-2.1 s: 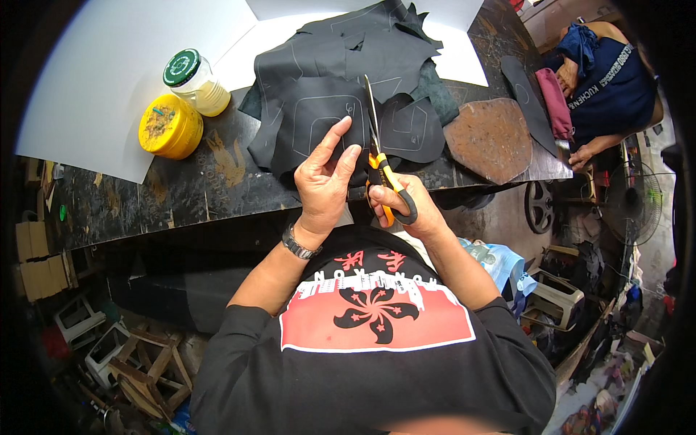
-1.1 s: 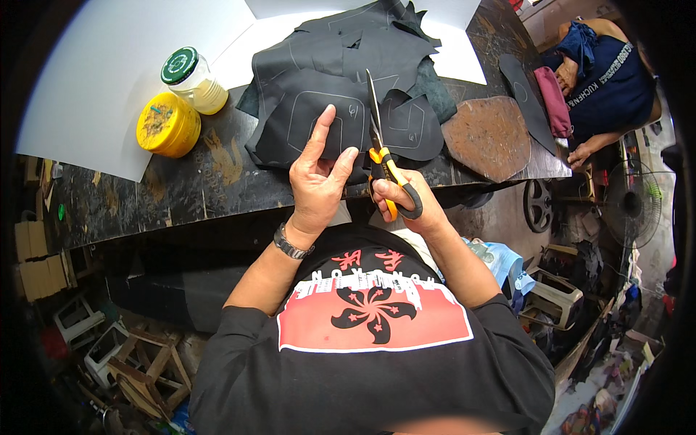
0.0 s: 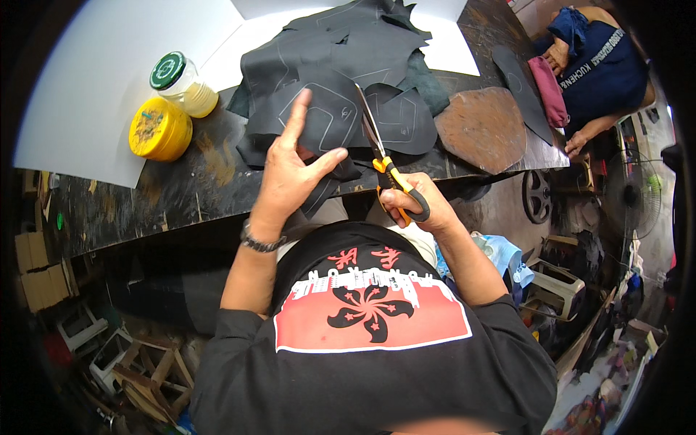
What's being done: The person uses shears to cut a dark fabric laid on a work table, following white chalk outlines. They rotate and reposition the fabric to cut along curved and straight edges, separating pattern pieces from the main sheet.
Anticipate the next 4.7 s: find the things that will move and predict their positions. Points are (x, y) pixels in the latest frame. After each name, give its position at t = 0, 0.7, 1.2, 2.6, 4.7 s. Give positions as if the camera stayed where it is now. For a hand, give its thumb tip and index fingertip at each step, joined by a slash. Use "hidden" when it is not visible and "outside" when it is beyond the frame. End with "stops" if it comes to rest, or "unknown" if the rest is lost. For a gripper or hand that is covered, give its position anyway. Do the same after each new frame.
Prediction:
left hand: (332, 154)/(312, 103) (81, 45)/outside (330, 119)/(323, 92) (351, 123)/(333, 84) (353, 146)/(343, 94)
right hand: (379, 194)/(390, 204) (377, 190)/(380, 199) (373, 184)/(375, 193) (379, 187)/(385, 193) (376, 192)/(377, 201)

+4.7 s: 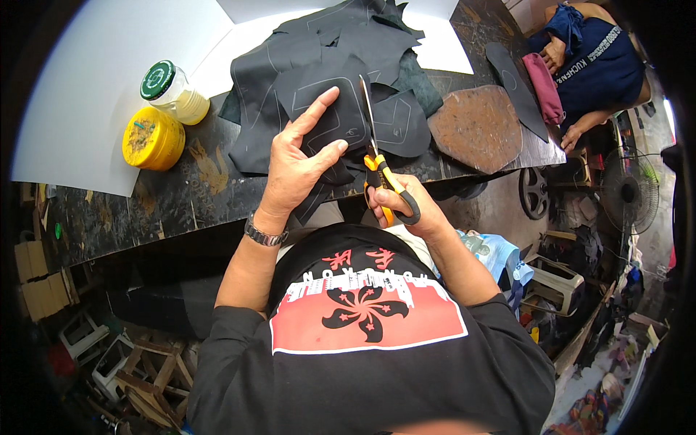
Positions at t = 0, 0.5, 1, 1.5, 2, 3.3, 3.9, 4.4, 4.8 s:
yellow and black shears: (374, 154) (375, 152) (374, 156) (376, 147) (382, 143) (383, 152) (386, 161) (389, 161) (393, 155)
left hand: (346, 146)/(335, 94) (343, 146)/(333, 94) (343, 142)/(332, 96) (347, 144)/(334, 99) (350, 150)/(340, 103) (333, 156)/(332, 95) (329, 159)/(336, 96) (329, 161)/(337, 97) (301, 132)/(307, 79)
right hand: (370, 192)/(372, 200) (370, 188)/(373, 195) (367, 195)/(374, 202) (370, 180)/(374, 190) (375, 176)/(375, 186) (382, 185)/(387, 195) (392, 196)/(395, 205) (395, 197)/(404, 206) (392, 190)/(396, 202)

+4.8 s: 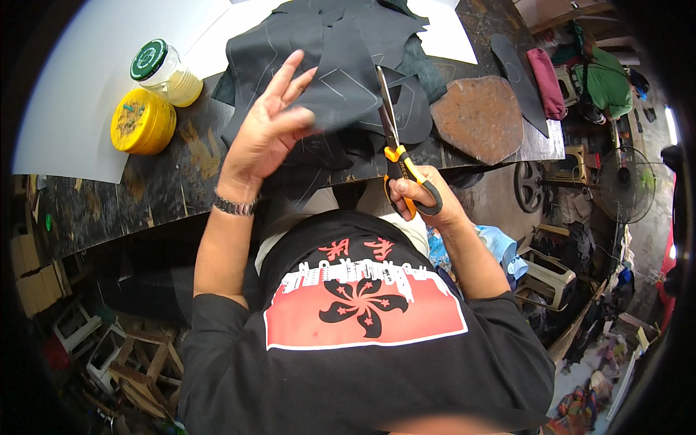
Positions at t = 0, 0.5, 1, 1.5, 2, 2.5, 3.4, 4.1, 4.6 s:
yellow and black shears: (394, 146) (383, 147) (384, 145) (381, 150) (380, 155) (379, 141) (380, 138) (388, 148) (374, 151)
small dark fabric pattern piece: hidden hidden hidden hidden hidden hidden hidden (320, 113) (321, 87)
left hand: (299, 118)/(307, 62) (334, 112)/(330, 89) (337, 119)/(337, 97) (330, 113)/(330, 95) (328, 110)/(331, 94) (331, 117)/(333, 100) (335, 125)/(337, 113) (321, 127)/(327, 103) (325, 109)/(293, 69)
right hand: (392, 181)/(395, 194) (376, 184)/(375, 191) (381, 182)/(377, 187) (377, 187)/(381, 195) (376, 192)/(383, 202) (376, 177)/(378, 186) (373, 175)/(377, 182) (391, 184)/(394, 195) (368, 186)/(374, 198)

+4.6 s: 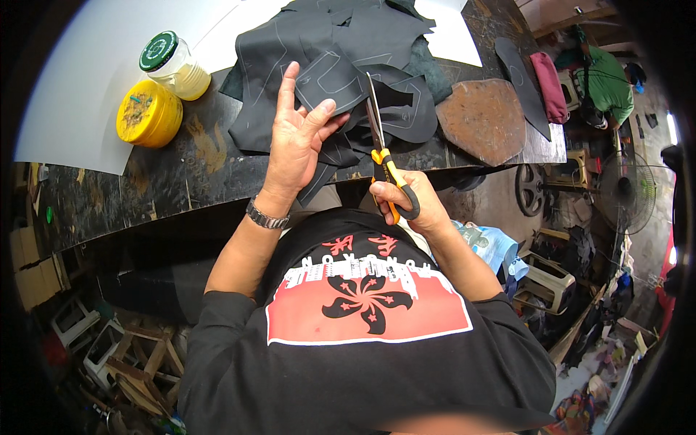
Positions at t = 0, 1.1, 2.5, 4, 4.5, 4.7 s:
yellow and black shears: (380, 149) (371, 155) (363, 159) (372, 160) stops
left hand: (333, 106)/(301, 66) (334, 108)/(315, 66) (339, 117)/(308, 68) (351, 121)/(333, 85) stops
right hand: (373, 184)/(379, 196) (365, 188)/(372, 200) (356, 192)/(363, 201) (362, 193)/(366, 198) stops

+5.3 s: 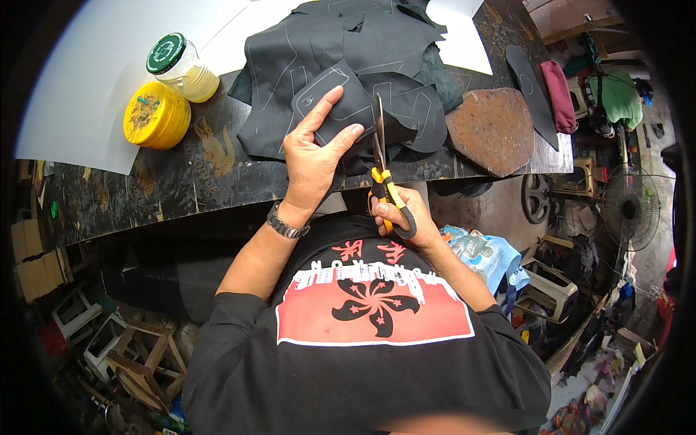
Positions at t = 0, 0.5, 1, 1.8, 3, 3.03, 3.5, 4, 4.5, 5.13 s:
yellow and black shears: (382, 169) (382, 169) (383, 168) (383, 160) (384, 179) (384, 179) (375, 182) stops
small dark fabric pattern piece: (337, 102) (337, 102) (337, 101) (337, 100) (359, 112) stops
right hand: (372, 203)/(374, 207) (373, 205)/(376, 209) (372, 205)/(377, 210) (372, 195)/(379, 201) (385, 218)/(392, 220) (384, 218)/(392, 221) (376, 221)/(385, 224) (376, 217)/(383, 223) (376, 216)/(382, 217) (376, 216)/(381, 215)

